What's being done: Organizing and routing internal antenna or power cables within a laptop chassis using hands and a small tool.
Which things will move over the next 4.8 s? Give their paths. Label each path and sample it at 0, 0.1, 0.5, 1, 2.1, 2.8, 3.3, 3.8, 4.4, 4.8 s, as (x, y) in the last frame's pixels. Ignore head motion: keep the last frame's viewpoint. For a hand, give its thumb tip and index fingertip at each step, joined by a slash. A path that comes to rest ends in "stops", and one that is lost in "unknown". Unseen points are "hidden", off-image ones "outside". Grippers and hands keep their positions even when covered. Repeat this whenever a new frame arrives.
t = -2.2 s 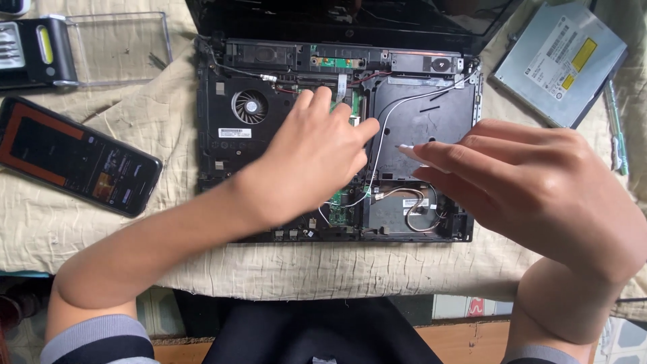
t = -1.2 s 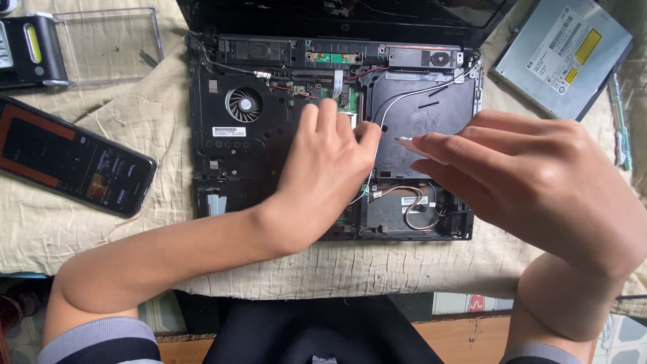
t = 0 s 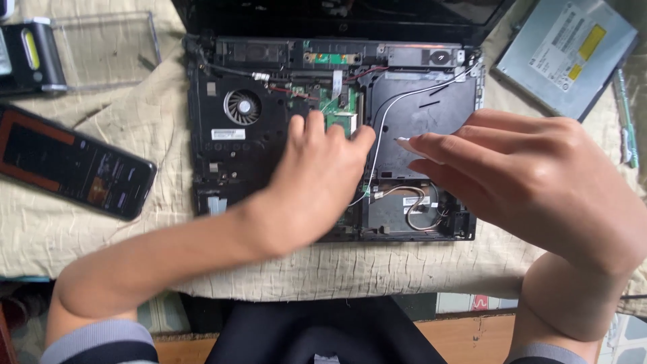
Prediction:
white precision screwdriver: (417, 150) (414, 153) (412, 146) (381, 131) (383, 123) (376, 127) (377, 127) (380, 130) (370, 124) (367, 126)
left hand: (340, 154)/(355, 142) (328, 140)/(354, 133) (351, 158)/(349, 152) (308, 111)/(314, 110) (357, 128)/(360, 127) (361, 131)/(356, 132) (373, 135)/(363, 131) (363, 130)/(355, 137) (365, 126)/(361, 129) (364, 134)/(367, 121)
right hand: (415, 172)/(405, 140) (417, 175)/(407, 145) (414, 172)/(411, 148) (376, 136)/(394, 134) (370, 125)/(388, 126) (370, 133)/(376, 125) (372, 131)/(385, 130) (370, 138)/(376, 127) (366, 128)/(378, 125) (366, 123)/(371, 127)

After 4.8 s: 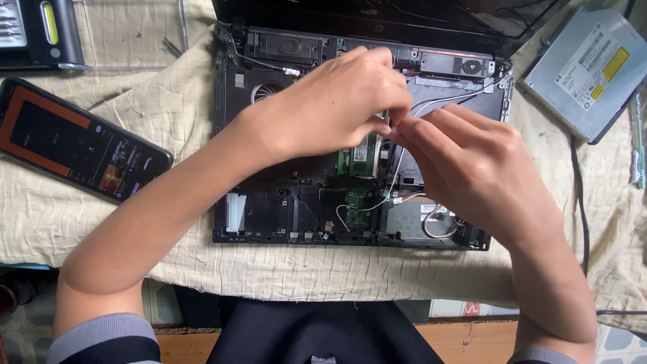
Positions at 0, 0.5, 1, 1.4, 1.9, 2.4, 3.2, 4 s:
white precision screwdriver: (399, 133) (395, 135) (399, 129) (401, 132) (399, 136) (528, 112) (447, 117) (443, 118)
left hand: (388, 140)/(393, 127) (382, 129)/(385, 102) (324, 129)/(330, 126) (315, 135)/(324, 131) (330, 149)/(336, 128) (355, 150)/(341, 152) (372, 128)/(355, 133) (385, 120)/(371, 127)
right hand: (399, 130)/(403, 135) (399, 128)/(417, 142) (404, 125)/(412, 133) (408, 130)/(423, 143) (403, 135)/(411, 133) (558, 93)/(566, 91) (454, 104)/(456, 115) (451, 106)/(455, 114)

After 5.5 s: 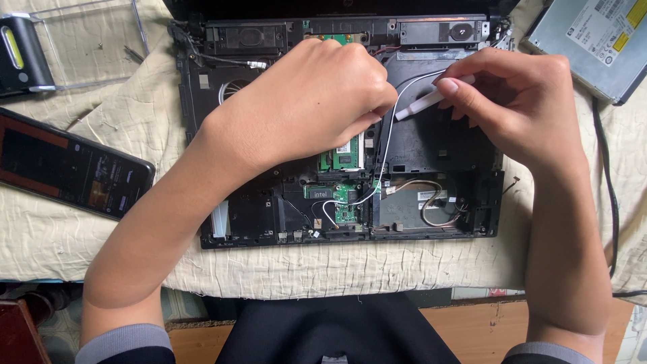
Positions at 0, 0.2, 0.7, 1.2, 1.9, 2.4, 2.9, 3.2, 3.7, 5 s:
left hand: (373, 107)/(363, 113) (368, 104)/(358, 114) (367, 107)/(361, 113) (363, 106)/(348, 118) (365, 111)/(355, 121) (375, 105)/(348, 116) (374, 106)/(360, 118) (372, 115)/(367, 126) (375, 101)/(351, 117) (400, 117)/(397, 117)

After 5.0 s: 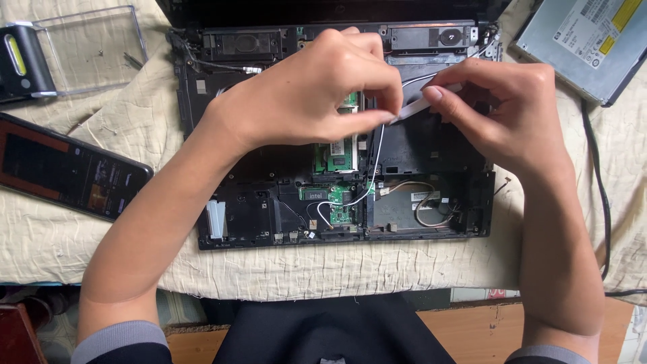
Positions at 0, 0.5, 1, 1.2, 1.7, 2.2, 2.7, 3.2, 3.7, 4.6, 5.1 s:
white precision screwdriver: (424, 102) (474, 58) (477, 54) (476, 56) (474, 56) (437, 92) (387, 113) (385, 108) (385, 105) (386, 84) (393, 88)
small metal screwdriver bit: hidden (421, 36) (432, 43) (432, 44) (428, 48) hidden hidden hidden hidden hidden hidden
left hand: (391, 120)/(387, 120) (414, 27)/(410, 34) (425, 36)/(417, 41) (427, 35)/(419, 40) (432, 49)/(421, 52) (350, 74)/(353, 83) (313, 125)/(317, 120) stops
right hand: (424, 91)/(432, 98) (489, 60)/(497, 57) (494, 57)/(497, 53) (493, 57)/(498, 55) (498, 47)/(497, 55) (437, 90)/(448, 80) (355, 114)/(382, 112) (356, 114)/(383, 104) (354, 111)/(376, 100) (360, 98)/(373, 116) (365, 97)/(371, 109)

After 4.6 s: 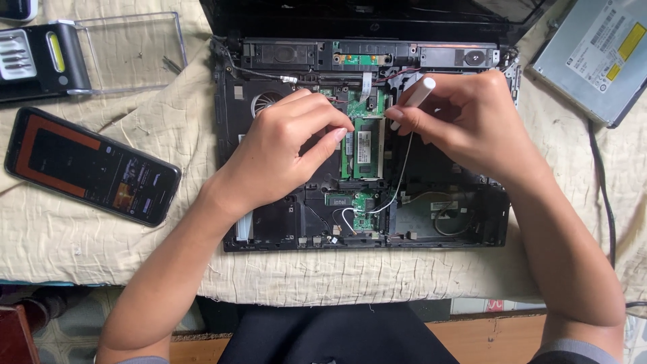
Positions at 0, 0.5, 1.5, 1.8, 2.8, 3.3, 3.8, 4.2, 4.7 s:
white precision screwdriver: (416, 99) (423, 103) (419, 106) (425, 115) (416, 114) (408, 140) (418, 160) (440, 151) (414, 147)
right hand: (389, 111)/(400, 129) (396, 110)/(399, 122) (399, 116)/(400, 127) (413, 127)/(404, 134) (400, 128)/(408, 134) (394, 143)/(392, 139) (399, 155)/(396, 142) (414, 151)/(420, 141) (397, 145)/(398, 137)

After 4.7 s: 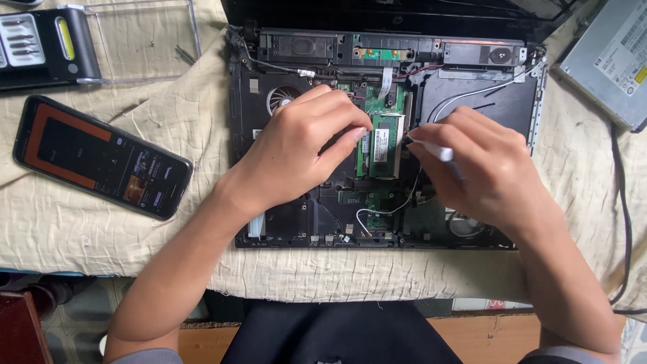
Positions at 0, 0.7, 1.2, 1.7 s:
white precision screwdriver: (434, 149) (435, 107) (436, 105) (434, 124)
right hand: (415, 146)/(418, 138) (423, 124)/(420, 128) (418, 114)/(420, 128) (409, 134)/(418, 128)

